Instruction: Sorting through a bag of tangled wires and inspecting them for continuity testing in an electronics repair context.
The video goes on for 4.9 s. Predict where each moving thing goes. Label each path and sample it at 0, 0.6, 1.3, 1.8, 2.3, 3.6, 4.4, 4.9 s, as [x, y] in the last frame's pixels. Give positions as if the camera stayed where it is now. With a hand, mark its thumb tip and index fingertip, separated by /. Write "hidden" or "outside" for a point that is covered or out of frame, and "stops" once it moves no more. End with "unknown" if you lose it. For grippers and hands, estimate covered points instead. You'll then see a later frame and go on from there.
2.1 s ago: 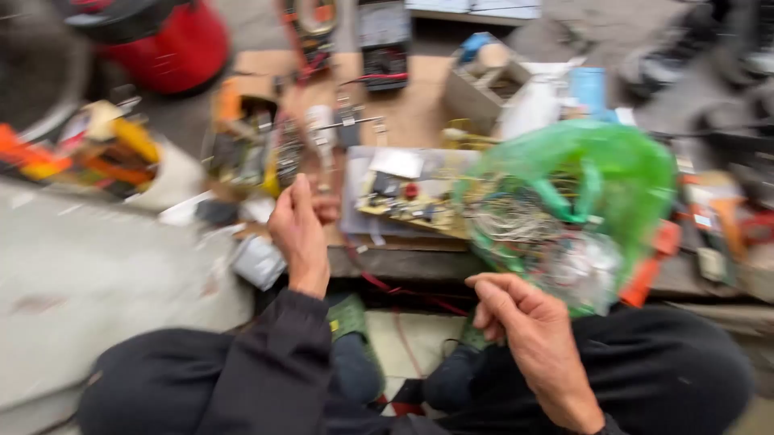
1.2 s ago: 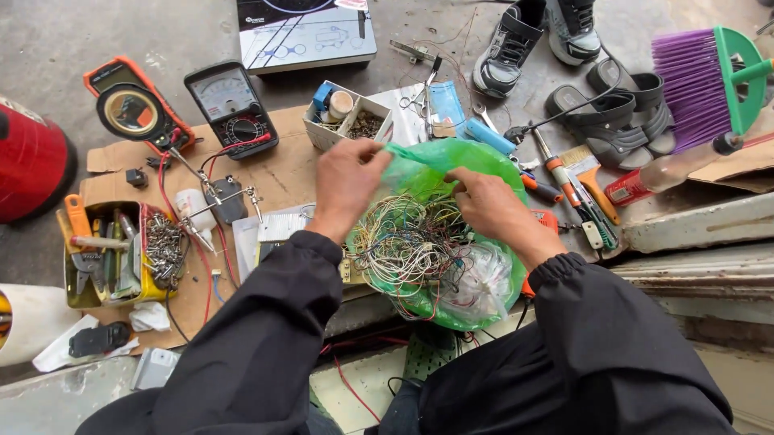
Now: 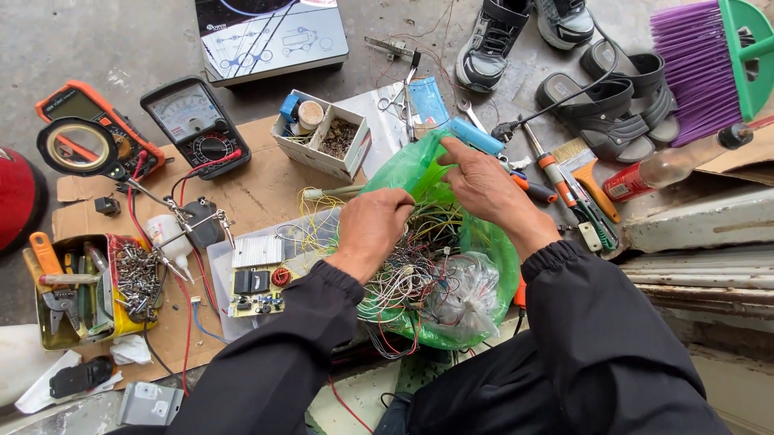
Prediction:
green plastic bag: [445, 236] [430, 249] stops
tangled bundle of multicolored wires: [405, 268] [397, 288] [397, 288] [410, 284] [386, 283] [386, 283] [387, 282] [408, 271]
gray wire with white connectors: hidden [402, 204] [425, 199] [623, 131] hidden outside [629, 240] [514, 292]
left hand: [408, 210]/[409, 209] [382, 210]/[389, 199] [418, 229]/[431, 215] [417, 244]/[423, 234] [304, 324]/[322, 298] [220, 398]/[242, 382] [382, 369]/[380, 338] [392, 282]/[393, 269]
right hand: [457, 172]/[441, 140] [428, 224]/[402, 200] [450, 175]/[435, 175] outside unknown

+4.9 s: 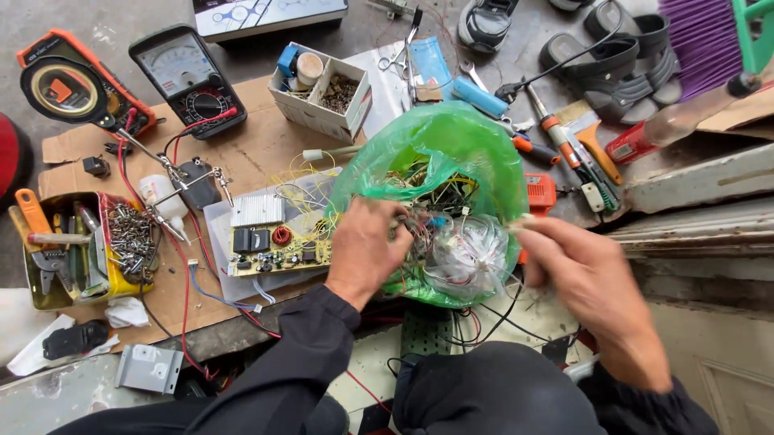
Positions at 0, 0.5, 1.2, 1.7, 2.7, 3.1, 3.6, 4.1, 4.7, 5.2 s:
tangled bundle of multicolored wires: [411, 230] [338, 206] [332, 190] [340, 195] [341, 201] [335, 199] [318, 196] [319, 194] [321, 199] [324, 199]
small clear plastic bag of parts: [467, 254] [467, 254] [467, 254] [454, 252] [450, 252] [454, 251] [481, 251] stops
left hand: [398, 227]/[399, 214] [318, 180]/[321, 166] [310, 161]/[310, 146] [310, 167]/[309, 151] [318, 180]/[318, 166] [309, 177]/[309, 166] [293, 169]/[291, 158] [291, 166]/[289, 160] [291, 165]/[297, 164] [296, 167]/[300, 166]
right hand: [526, 235]/[510, 228] [457, 138]/[459, 134] [454, 164]/[461, 147] [455, 254]/[459, 251] [473, 236]/[463, 228] [477, 236]/[468, 228] [406, 224]/[398, 200] [378, 227]/[369, 213] [379, 227]/[369, 223] [363, 235]/[366, 231]

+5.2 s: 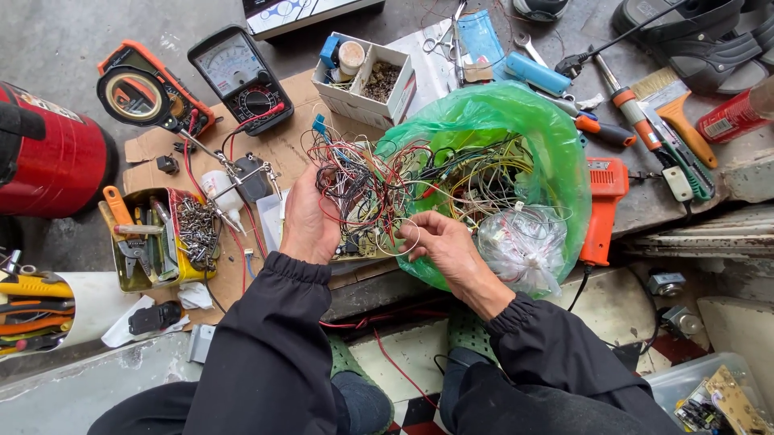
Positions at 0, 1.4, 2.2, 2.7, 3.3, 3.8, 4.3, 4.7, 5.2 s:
tangled bundle of multicolored wires: [363, 187] [500, 214] [486, 216] [491, 226] [473, 222] [462, 228] [458, 236] [464, 239] [481, 290]
red and black wire with connector: hidden [584, 224] [584, 220] [592, 240] [552, 262] [561, 235] [571, 233] [563, 233] [485, 220]
left hand: [332, 156]/[336, 154] [450, 180]/[441, 160] [470, 260]/[486, 244] [463, 269]/[468, 248] [531, 266]/[520, 247] [494, 280]/[493, 278] [527, 269]/[513, 252] [532, 246]/[521, 261] [493, 240]/[487, 209]
right hand: [401, 228]/[404, 223] [646, 229]/[662, 221] [664, 238]/[676, 217] [670, 267]/[675, 246] [572, 273]/[566, 260] [584, 233]/[572, 235] [617, 242]/[600, 239] [607, 238]/[591, 236] [505, 263]/[498, 253]

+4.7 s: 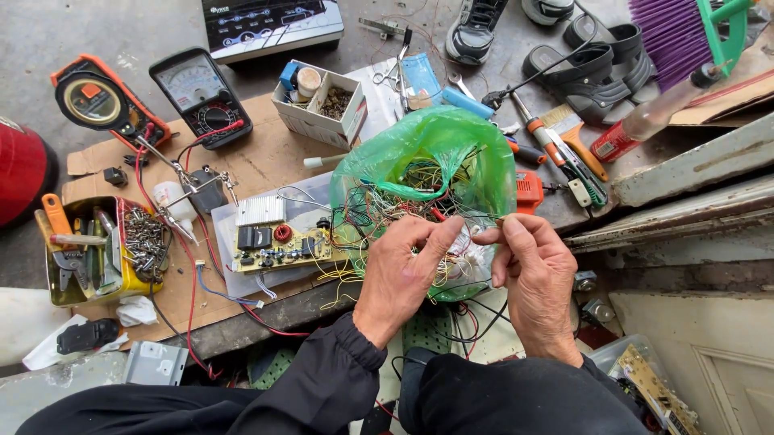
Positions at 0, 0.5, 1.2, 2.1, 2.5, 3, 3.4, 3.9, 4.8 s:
tangled bundle of multicolored wires: [405, 224] [420, 263] [403, 281] [385, 243] [396, 235] [387, 234] [391, 239] [392, 245] [396, 244]
red and black wire with connector: [481, 217] [418, 202] [412, 188] [476, 172] [483, 193] [457, 213] [508, 190] [512, 171] [561, 185]
left hand: [457, 224]/[451, 240] [424, 212]/[420, 193] [367, 185]/[385, 142] [407, 235]/[407, 214] [365, 236]/[381, 209] [403, 242]/[396, 221] [401, 234]/[401, 220] [377, 244]/[390, 213] [380, 253]/[379, 212]
right hand: [515, 223]/[505, 222] [437, 239]/[431, 231] [404, 237]/[396, 230] [491, 153]/[455, 195] [606, 140]/[557, 162] [562, 146]/[510, 190] [670, 132]/[593, 157] [621, 125]/[563, 134] [705, 149]/[678, 132]

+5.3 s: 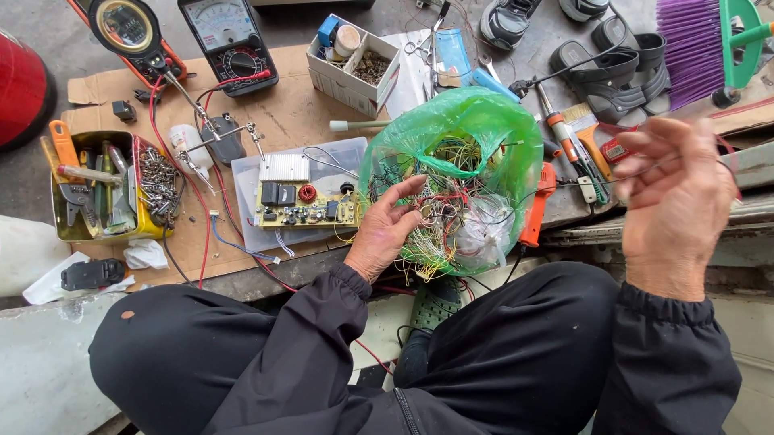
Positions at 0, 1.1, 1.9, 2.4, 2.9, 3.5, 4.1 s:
red and black wire with connector: [599, 181] [459, 216] [497, 219] [497, 216] [502, 213] [495, 217] [483, 212]
left hand: [418, 220]/[421, 179] [412, 212]/[413, 173] [403, 211]/[389, 169] [400, 211]/[389, 169] [379, 221]/[384, 199] [403, 233]/[397, 223] [397, 225]/[396, 213]
right hand: [715, 127]/[659, 123] [471, 223]/[465, 217] [542, 212]/[522, 208] [543, 211]/[521, 201] [558, 209]/[541, 196] [552, 210]/[535, 198] [531, 215]/[524, 197]

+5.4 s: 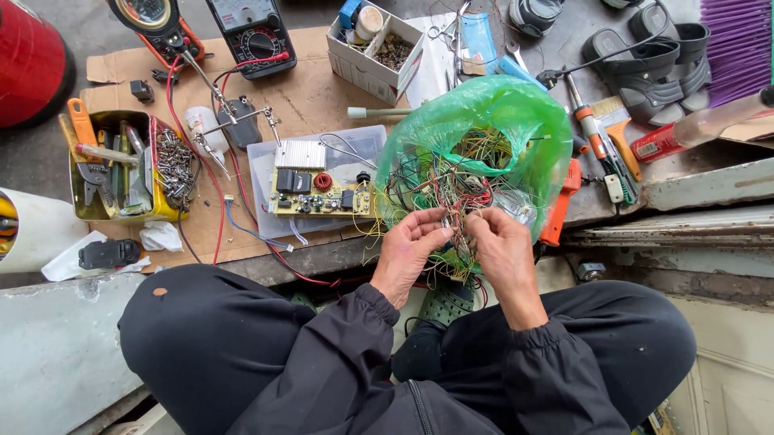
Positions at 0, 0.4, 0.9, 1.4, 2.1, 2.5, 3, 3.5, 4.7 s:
tangled bundle of multicolored wires: [445, 199] [447, 197] [471, 168] [482, 170] [477, 170] [473, 166] stops
left hand: [453, 232]/[442, 212] [451, 236]/[433, 204] [457, 209]/[444, 168] [412, 212]/[423, 217] [474, 189]/[468, 192] [420, 160]/[424, 165] [393, 161]/[400, 167] [429, 185]/[412, 181] [434, 167]/[432, 177]
right hand: [469, 220]/[463, 223] [450, 221]/[452, 223] [492, 175]/[492, 174] [517, 176]/[518, 174] [500, 180]/[502, 179] [523, 169]/[528, 173] [533, 167]/[532, 177] [523, 168]/[521, 170] [545, 178]/[557, 164]

